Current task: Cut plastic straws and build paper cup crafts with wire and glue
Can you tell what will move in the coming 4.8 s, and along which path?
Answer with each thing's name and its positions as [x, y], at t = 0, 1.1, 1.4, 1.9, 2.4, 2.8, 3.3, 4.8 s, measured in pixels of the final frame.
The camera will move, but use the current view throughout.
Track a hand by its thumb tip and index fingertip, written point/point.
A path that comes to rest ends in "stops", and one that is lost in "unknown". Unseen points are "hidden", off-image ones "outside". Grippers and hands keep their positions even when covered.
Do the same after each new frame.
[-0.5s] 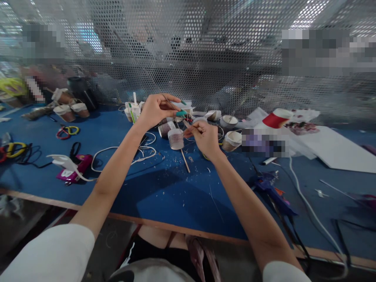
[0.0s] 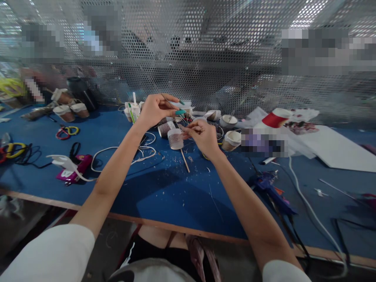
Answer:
left hand: [181, 112]/[178, 104] [177, 107]/[155, 68] [178, 106]/[160, 67] [179, 109]/[178, 93] [178, 108]/[179, 96] stops
right hand: [183, 126]/[187, 130] [190, 116]/[191, 128] [190, 117]/[192, 126] [188, 120]/[189, 128] [185, 120]/[187, 130] [185, 126]/[188, 131] [188, 125]/[185, 134] [188, 127]/[185, 133]

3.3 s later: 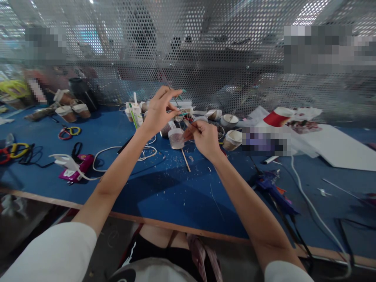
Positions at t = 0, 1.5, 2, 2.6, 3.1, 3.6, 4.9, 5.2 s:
long thin wire: [167, 85] [166, 82] [165, 80] [164, 85] [168, 80] [173, 89] [178, 88] [179, 90]
blue hot glue gun: [275, 190] [275, 190] [275, 190] [275, 190] [275, 190] [270, 185] [213, 113] [207, 114]
left hand: [181, 109]/[182, 93] [180, 109]/[182, 95] [181, 108]/[181, 95] [180, 107]/[179, 91] [182, 111]/[184, 92] [183, 116]/[186, 96] [185, 123]/[191, 101] [185, 123]/[191, 101]
right hand: [189, 125]/[186, 133] [189, 127]/[185, 132] [186, 122]/[183, 130] [284, 167]/[290, 169] [277, 192]/[289, 190] [263, 189]/[269, 190] [213, 134]/[219, 136] [212, 135]/[222, 142]

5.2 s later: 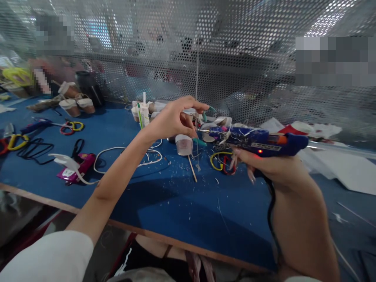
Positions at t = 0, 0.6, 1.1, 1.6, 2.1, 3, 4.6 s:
blue hot glue gun: [263, 142] [261, 142] [261, 141] [261, 142] [261, 143] [262, 143] [295, 202]
right hand: [231, 149]/[241, 158] [229, 151]/[240, 159] [229, 151]/[235, 152] [231, 151]/[238, 156] [230, 151]/[242, 157] [232, 152]/[241, 155] [275, 204]/[298, 211]

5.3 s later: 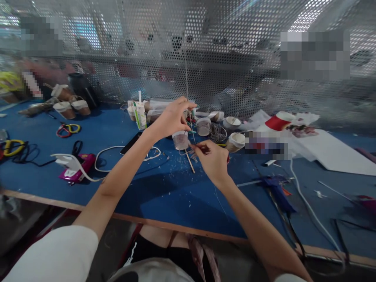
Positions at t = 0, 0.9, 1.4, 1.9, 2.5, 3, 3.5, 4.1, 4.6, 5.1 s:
long thin wire: [187, 88] [191, 90] [190, 92] [193, 90] [195, 91] [194, 90] [196, 90] [199, 90] [199, 89] [197, 85]
left hand: [189, 129]/[198, 109] [191, 129]/[201, 110] [193, 130]/[204, 111] [193, 128]/[202, 112] [193, 131]/[204, 114] [192, 130]/[202, 113] [195, 132]/[206, 114] [193, 130]/[207, 116] [193, 126]/[206, 112] [191, 125]/[208, 106]
right hand: [192, 144]/[195, 149] [193, 144]/[199, 149] [198, 143]/[198, 149] [198, 144]/[196, 148] [198, 145]/[199, 148] [195, 144]/[197, 147] [197, 145]/[199, 148] [194, 144]/[198, 147] [201, 154]/[208, 145] [276, 183]/[297, 184]

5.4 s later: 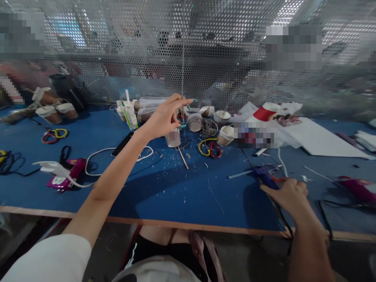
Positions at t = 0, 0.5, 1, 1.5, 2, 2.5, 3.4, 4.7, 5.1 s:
blue hot glue gun: [266, 179] [276, 170] [253, 157] [221, 140] [220, 140] [221, 140] [220, 140] [269, 179] [269, 179]
left hand: [183, 123]/[196, 102] [185, 124]/[198, 97] [185, 122]/[196, 96] [188, 123]/[198, 100] [188, 124]/[199, 100] [189, 123]/[199, 101] [188, 124]/[198, 100] [188, 132]/[197, 102] [191, 133]/[199, 104]
right hand: [261, 181]/[276, 179] [264, 174]/[265, 180] unknown

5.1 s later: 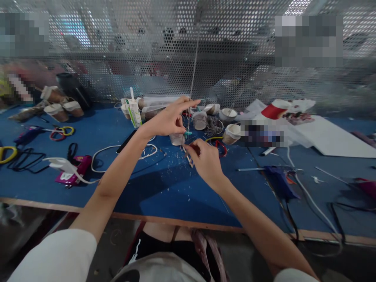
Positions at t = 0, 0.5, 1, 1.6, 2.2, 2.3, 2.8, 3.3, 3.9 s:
right hand: [183, 145]/[189, 152] [189, 144]/[190, 150] [191, 141]/[191, 149] [191, 141]/[195, 148] [194, 141]/[195, 147] [194, 141]/[194, 147] [188, 142]/[196, 147] [194, 141]/[195, 147] [190, 141]/[197, 145]

